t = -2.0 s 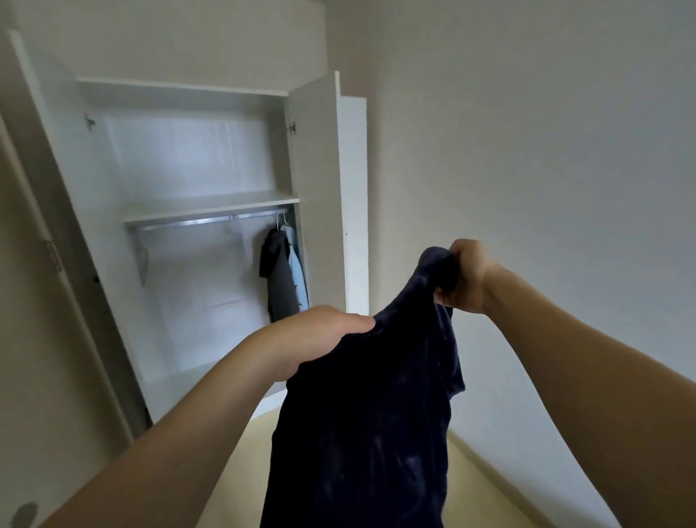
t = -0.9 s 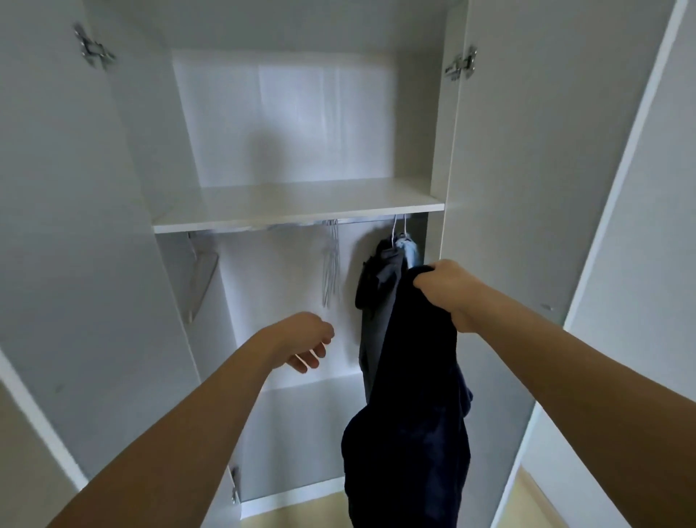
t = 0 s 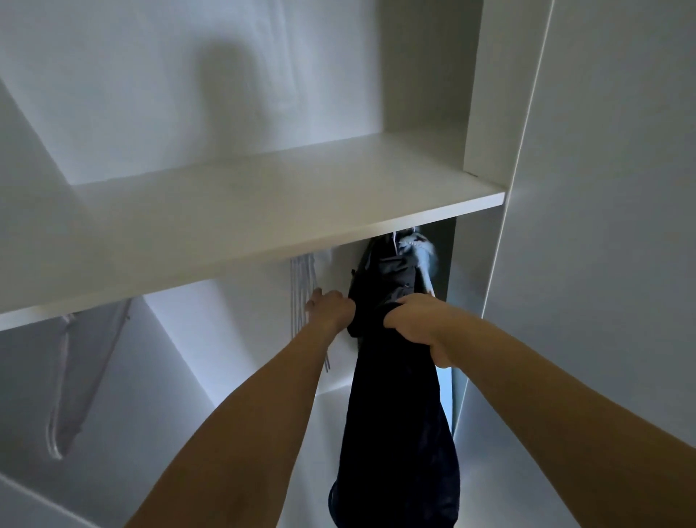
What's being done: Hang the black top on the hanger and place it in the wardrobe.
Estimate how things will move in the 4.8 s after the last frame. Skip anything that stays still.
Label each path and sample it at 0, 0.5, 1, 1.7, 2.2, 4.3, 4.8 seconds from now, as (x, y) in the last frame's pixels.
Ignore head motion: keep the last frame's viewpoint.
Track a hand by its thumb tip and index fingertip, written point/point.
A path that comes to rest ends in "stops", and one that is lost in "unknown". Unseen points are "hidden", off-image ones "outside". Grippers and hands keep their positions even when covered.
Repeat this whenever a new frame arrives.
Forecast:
black top: (397, 430) (395, 418) (391, 413) (406, 455) (408, 459) outside outside
white wire hanger: hidden (331, 319) (326, 320) (330, 328) (324, 310) outside outside
left hand: (339, 305)/(336, 306) (338, 302)/(329, 302) (324, 282)/(321, 280) (322, 306)/(331, 313) (318, 280)/(323, 294) outside outside
right hand: (386, 325)/(385, 323) (387, 320)/(386, 318) (396, 321)/(396, 320) (401, 340)/(399, 336) (412, 351)/(411, 350) (374, 368)/(374, 370) (266, 462)/(278, 463)

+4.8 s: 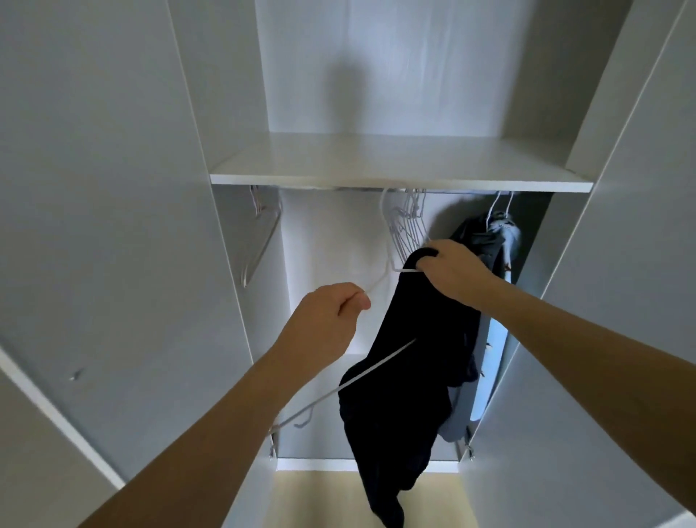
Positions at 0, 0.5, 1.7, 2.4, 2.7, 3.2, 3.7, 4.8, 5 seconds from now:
black top: (408, 376) (478, 398) (478, 368) (516, 369) (520, 378) (499, 404) (522, 421) (408, 442) (404, 431)
white wire hanger: (364, 321) (421, 271) (509, 254) (529, 259) (524, 266) (520, 290) (484, 306) (431, 331) (431, 330)
left hand: (358, 291)/(370, 305) (450, 349)/(448, 316) (432, 242)/(428, 234) (407, 225)/(424, 225) (460, 244)/(431, 262) (455, 258)/(429, 269) (375, 271)/(376, 281) (397, 353)/(391, 375) (407, 375)/(424, 390)
right hand: (419, 259)/(418, 270) (455, 199)/(488, 222) (544, 219)/(554, 250) (546, 221)/(583, 239) (580, 231)/(589, 262) (524, 239)/(512, 267) (486, 261)/(481, 280) (426, 259)/(435, 289) (415, 272)/(423, 299)

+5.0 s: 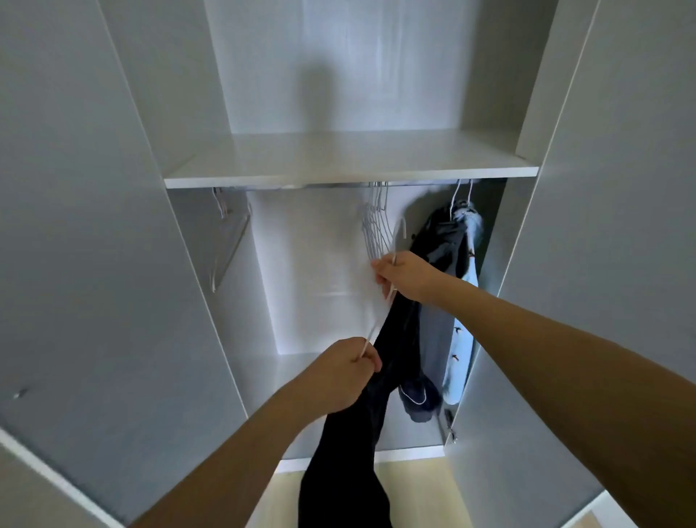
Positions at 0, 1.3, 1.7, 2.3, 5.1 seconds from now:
black top: (364, 414) (437, 359) (420, 347) (386, 335) (415, 298)
white wire hanger: (386, 316) (432, 260) (418, 249) (403, 226) (431, 229)
left hand: (364, 360)/(380, 372) (437, 277)/(448, 277) (416, 262)/(425, 261) (406, 239)/(412, 236) (433, 219)/(438, 221)
right hand: (371, 261)/(379, 287) (481, 277)/(474, 277) (482, 292)/(470, 293) (395, 271)/(398, 273) (428, 256)/(429, 256)

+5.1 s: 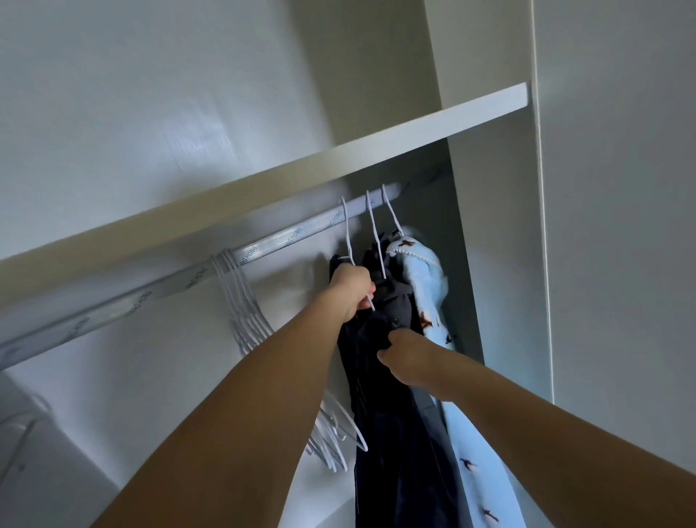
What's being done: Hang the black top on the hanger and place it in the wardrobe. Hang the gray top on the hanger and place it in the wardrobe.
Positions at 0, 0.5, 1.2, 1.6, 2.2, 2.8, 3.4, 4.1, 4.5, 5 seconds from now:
black top: (397, 419) (422, 435) (421, 468) (442, 412) stops
white wire hanger: (364, 296) (384, 299) (371, 278) (384, 304) stops
left hand: (360, 278)/(369, 278) (374, 278)/(378, 287) (414, 276)/(399, 267) outside/(598, 455) unknown
right hand: (386, 352)/(389, 356) (415, 350)/(413, 346) (524, 336)/(508, 296) outside unknown

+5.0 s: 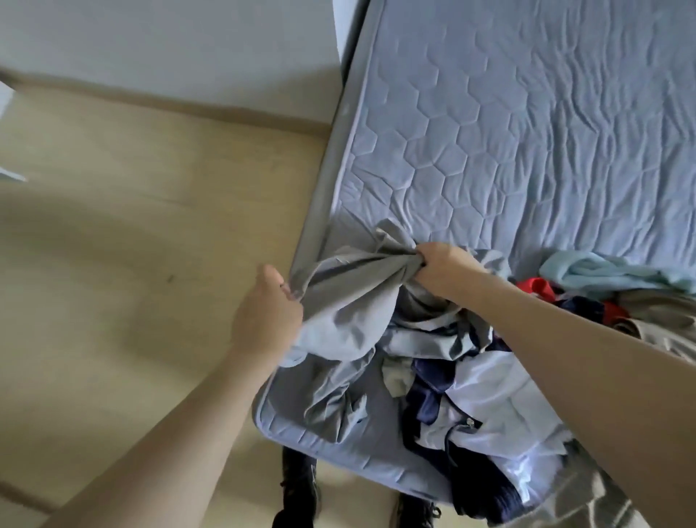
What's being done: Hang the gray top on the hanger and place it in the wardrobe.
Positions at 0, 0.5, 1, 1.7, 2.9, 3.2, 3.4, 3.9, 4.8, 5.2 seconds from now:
gray button-up top: (364, 310) (381, 273) (385, 261) (133, 339) hidden hidden hidden hidden hidden outside
left hand: (279, 283)/(280, 282) (358, 294)/(363, 299) (411, 275)/(417, 278) unknown
right hand: (416, 265)/(418, 267) (453, 259)/(445, 225) (445, 324)/(451, 281) unknown

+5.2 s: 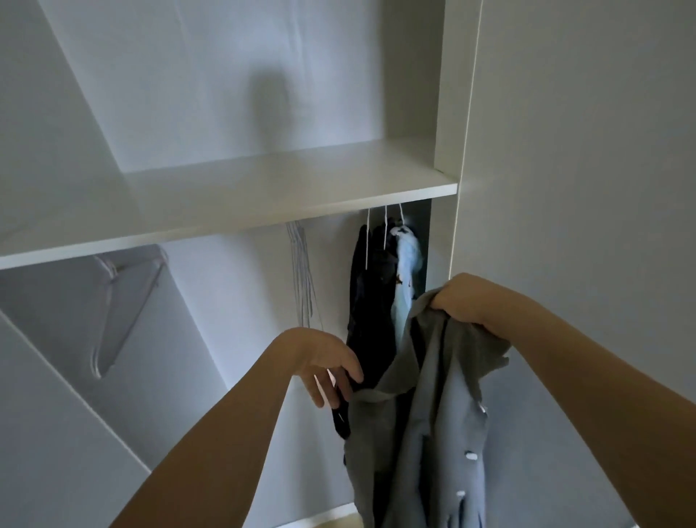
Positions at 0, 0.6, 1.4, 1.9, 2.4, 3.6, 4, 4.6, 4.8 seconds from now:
gray button-up top: (430, 419) (374, 341) (361, 332) (376, 339) (371, 348) (393, 441) (372, 462) (346, 419) (338, 426)
white wire hanger: hidden (311, 284) (316, 281) (311, 290) (307, 315) (253, 435) (237, 424) (164, 393) (207, 389)
left hand: (359, 383)/(359, 383) (312, 265)/(307, 269) (310, 259)/(310, 266) (305, 257)/(300, 257) (301, 286)/(303, 293) (214, 433)/(216, 450) (192, 396)/(198, 419) (127, 355)/(113, 400) (175, 353)/(162, 398)
right hand: (434, 294)/(437, 303) (366, 276)/(371, 285) (364, 271)/(367, 274) (373, 274)/(375, 283) (371, 280)/(370, 287) (384, 322)/(385, 327) (383, 317)/(386, 315) (380, 279)/(392, 281) (369, 270)/(379, 254)

